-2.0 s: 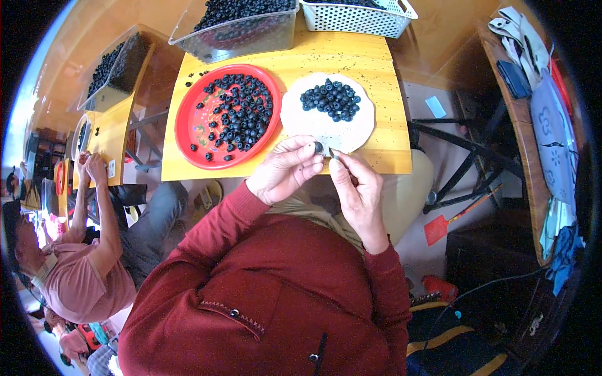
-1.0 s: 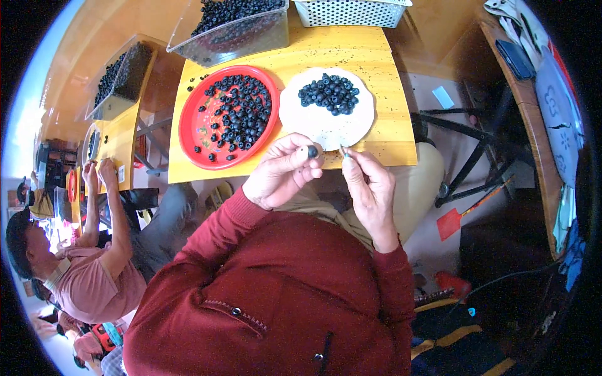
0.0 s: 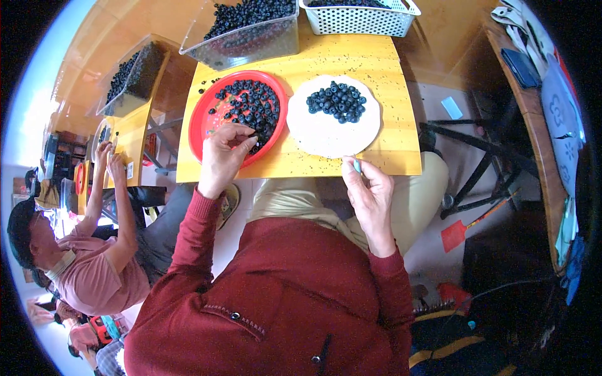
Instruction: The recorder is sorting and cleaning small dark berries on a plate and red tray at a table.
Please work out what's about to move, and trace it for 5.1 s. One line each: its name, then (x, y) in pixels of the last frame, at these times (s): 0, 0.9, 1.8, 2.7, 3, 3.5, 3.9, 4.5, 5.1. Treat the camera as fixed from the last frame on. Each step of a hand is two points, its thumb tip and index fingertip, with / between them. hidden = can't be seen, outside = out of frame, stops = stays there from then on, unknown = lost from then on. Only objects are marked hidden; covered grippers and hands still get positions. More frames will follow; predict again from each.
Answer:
teal craft knife: (357, 166) (370, 178) (369, 176) (363, 170) (354, 166) (358, 169) (343, 168) (346, 174) (357, 172)
small dark berry: hidden (313, 111) (332, 131) (328, 147) (333, 158) (336, 165) (335, 161) (337, 163) (332, 182)
left hand: (253, 141)/(250, 135) (310, 119)/(309, 111) (324, 136)/(328, 130) (314, 149)/(321, 139) (321, 158)/(328, 150) (324, 165)/(332, 158) (323, 160)/(331, 154) (325, 161)/(333, 159) (320, 180)/(326, 178)
right hand: (346, 165)/(342, 166) (360, 176)/(355, 176) (358, 176)/(354, 174) (353, 170)/(355, 162) (342, 165)/(344, 153) (345, 166)/(338, 164) (343, 173)/(343, 157) (342, 177)/(347, 158) (357, 174)/(358, 161)

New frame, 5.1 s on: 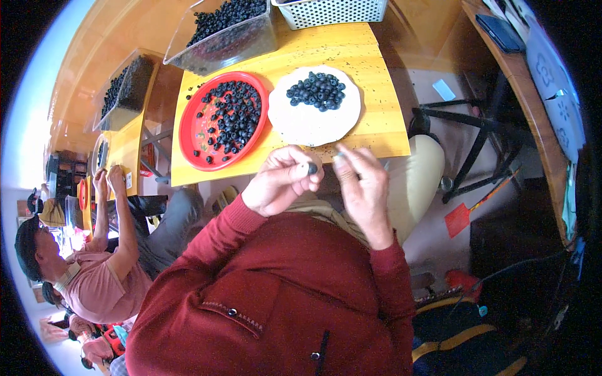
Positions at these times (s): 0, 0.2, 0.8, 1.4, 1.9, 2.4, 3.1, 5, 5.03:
teal craft knife: (340, 157) (352, 157) (346, 157) (352, 163) (347, 161) (348, 160) (367, 133) (378, 131) (379, 128)
small dark berry: (312, 168) (301, 159) (237, 121) hidden hidden hidden hidden hidden hidden
left hand: (300, 168)/(306, 165) (292, 160)/(296, 156) (235, 127)/(233, 121) (252, 127)/(250, 118) (253, 128)/(252, 117) (228, 118)/(228, 109) (227, 119)/(220, 107) (217, 125)/(212, 115) (217, 126)/(211, 115)
right hand: (339, 159)/(340, 147) (350, 158)/(349, 148) (342, 162)/(344, 150) (347, 166)/(351, 154) (342, 165)/(345, 152) (345, 164)/(345, 153) (360, 137)/(360, 129) (378, 114)/(371, 112) (377, 114)/(372, 112)

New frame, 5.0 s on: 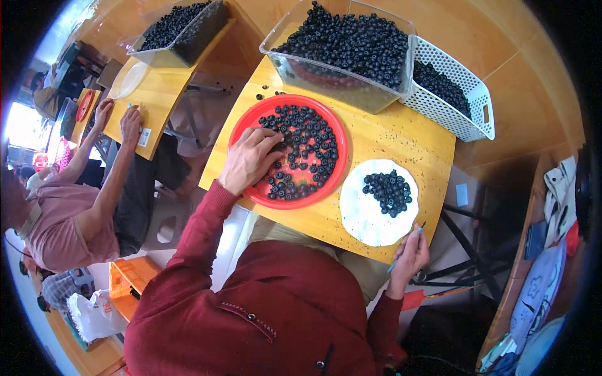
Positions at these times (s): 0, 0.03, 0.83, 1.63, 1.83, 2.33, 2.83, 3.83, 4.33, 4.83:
left hand: (280, 153)/(280, 138) (279, 154)/(279, 138) (280, 152)/(281, 138) (283, 152)/(284, 139) (284, 152)/(285, 141) (283, 154)/(285, 142) (284, 157)/(285, 144) (297, 179)/(296, 159) (289, 158)/(286, 141) (298, 184)/(295, 168)
right hand: (417, 232)/(412, 223) (417, 232)/(412, 223) (417, 233)/(413, 226) (416, 233)/(413, 227) (416, 232)/(413, 227) (416, 232)/(414, 226) (416, 232)/(412, 229) (417, 232)/(414, 227) (418, 231)/(410, 236) (418, 231)/(411, 233)

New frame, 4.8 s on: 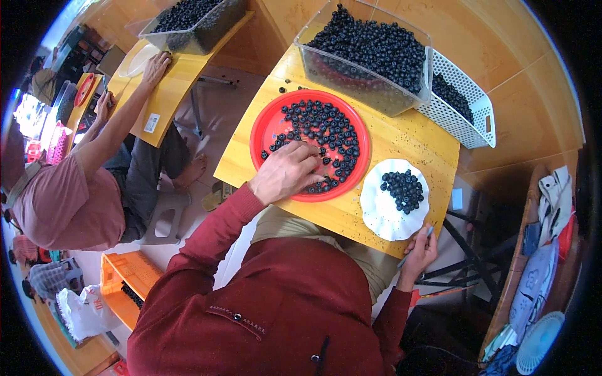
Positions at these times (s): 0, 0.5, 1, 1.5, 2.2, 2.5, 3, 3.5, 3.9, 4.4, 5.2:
teal craft knife: (423, 238) (424, 237) (424, 233) (422, 233) (420, 229) (418, 228) (418, 228) (419, 230) (422, 233) (407, 237) (402, 238)
small dark berry: hidden hidden hidden (382, 187) (384, 198) (389, 207) (400, 211) (399, 207) (400, 213) (405, 222) (402, 227)
left hand: (319, 179)/(317, 163) (318, 165)/(315, 150) (336, 178)/(339, 166) (375, 194)/(380, 183) (376, 202)/(386, 195) (386, 209)/(387, 203) (396, 212)/(400, 206) (393, 203)/(398, 200) (395, 208)/(400, 208) (400, 217)/(406, 216) (398, 222)/(402, 223)
right hand: (426, 228)/(419, 230) (425, 228)/(420, 227) (423, 227)/(420, 223) (420, 228)/(419, 220) (417, 228)/(415, 221) (415, 226)/(413, 220) (415, 227)/(413, 220) (416, 228)/(414, 221) (418, 231)/(421, 220) (405, 240)/(411, 227) (400, 242)/(406, 230)

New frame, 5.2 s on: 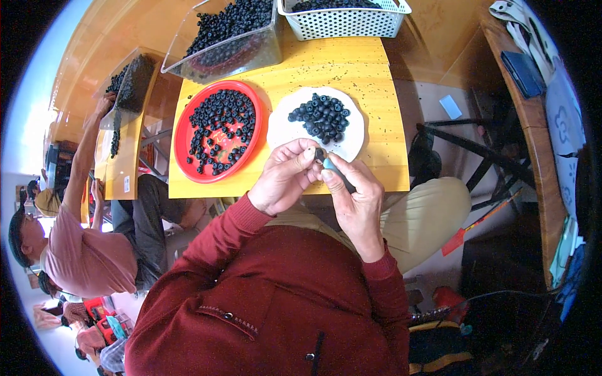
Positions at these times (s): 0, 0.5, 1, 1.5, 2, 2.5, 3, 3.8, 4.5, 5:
teal craft knife: (330, 165) (363, 158) (370, 163) (375, 169) (376, 172) (354, 172) (355, 171) (356, 177) (323, 178) (330, 177)
small dark berry: (319, 153) (314, 160) (239, 132) hidden hidden hidden hidden hidden hidden hidden
small dark berry: hidden hidden hidden hidden (312, 127) (314, 143) (320, 158) (324, 170) (312, 168) (312, 177)
left hand: (308, 151)/(317, 149) (304, 155)/(313, 157) (236, 137)/(233, 132) (306, 138)/(309, 124) (309, 138)/(309, 123) (309, 149)/(313, 138) (314, 163)/(314, 149) (319, 174)/(305, 170) (305, 171)/(294, 169) (308, 182)/(288, 176)
right hand: (328, 171)/(332, 155) (360, 164)/(362, 152) (367, 167)/(370, 157) (373, 174)/(374, 164) (374, 178)/(374, 169) (353, 179)/(354, 166) (341, 171)/(337, 166) (339, 169)/(329, 169) (321, 180)/(323, 168) (330, 184)/(330, 172)

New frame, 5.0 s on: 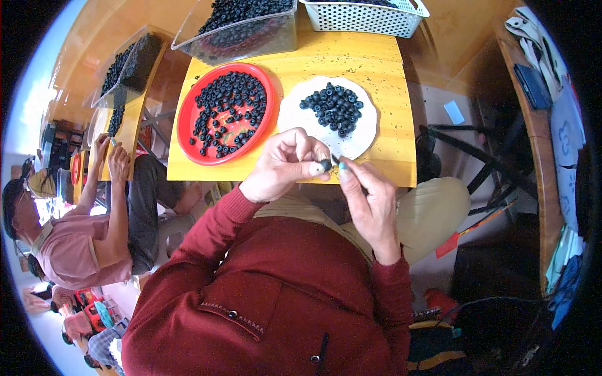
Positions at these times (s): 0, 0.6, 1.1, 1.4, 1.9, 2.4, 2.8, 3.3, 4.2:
teal craft knife: (342, 166) (340, 177) (354, 178) (346, 185) (346, 188) (359, 179) (363, 182) (368, 185) (370, 188)
small dark berry: (325, 164) (326, 164) (330, 172) (335, 172) (332, 175) (340, 178) (340, 180) (341, 179) (225, 128)
left hand: (321, 170)/(301, 162) (323, 166)/(301, 160) (325, 177)/(301, 166) (329, 175)/(308, 164) (327, 177)/(304, 168) (334, 184)/(312, 171) (333, 185)/(318, 175) (337, 187)/(340, 173) (222, 130)/(217, 124)
right hand: (343, 173)/(341, 162) (341, 180)/(338, 168) (354, 182)/(351, 169) (346, 188)/(342, 174) (346, 191)/(343, 174) (345, 180)/(341, 182) (350, 181)/(341, 185) (352, 181)/(343, 179) (357, 183)/(346, 181)

